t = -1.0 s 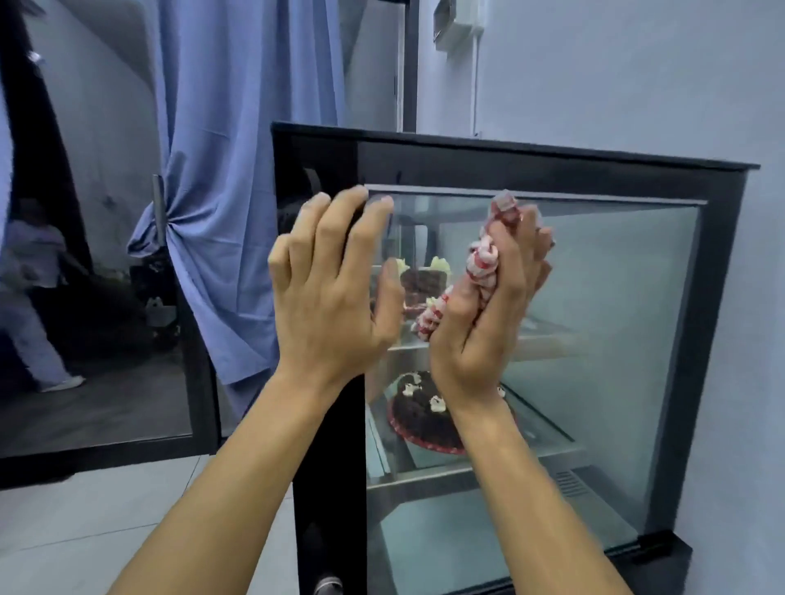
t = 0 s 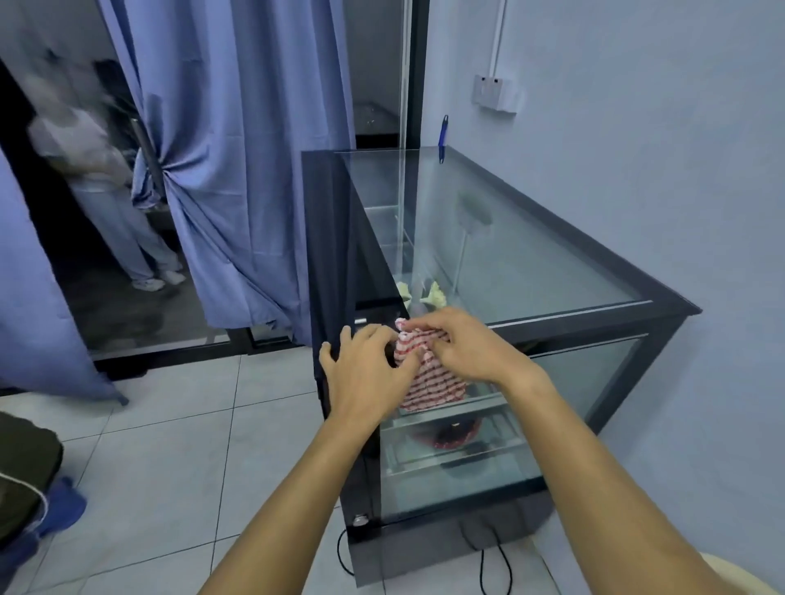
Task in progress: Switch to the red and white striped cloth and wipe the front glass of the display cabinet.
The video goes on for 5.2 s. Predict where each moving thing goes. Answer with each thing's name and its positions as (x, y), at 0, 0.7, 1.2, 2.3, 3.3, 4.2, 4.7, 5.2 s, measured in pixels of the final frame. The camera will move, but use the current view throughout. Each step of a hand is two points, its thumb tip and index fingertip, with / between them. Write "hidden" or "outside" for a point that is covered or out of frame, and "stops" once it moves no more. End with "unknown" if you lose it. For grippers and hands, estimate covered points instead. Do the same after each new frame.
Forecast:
red and white striped cloth: (429, 372) (454, 354) (537, 404) outside outside outside stops
left hand: (416, 348)/(400, 355) (442, 300)/(442, 299) (530, 336)/(534, 325) outside (691, 588)/(684, 589) outside outside outside
right hand: (436, 342)/(405, 329) (481, 332)/(479, 327) (571, 384)/(571, 379) outside outside outside stops

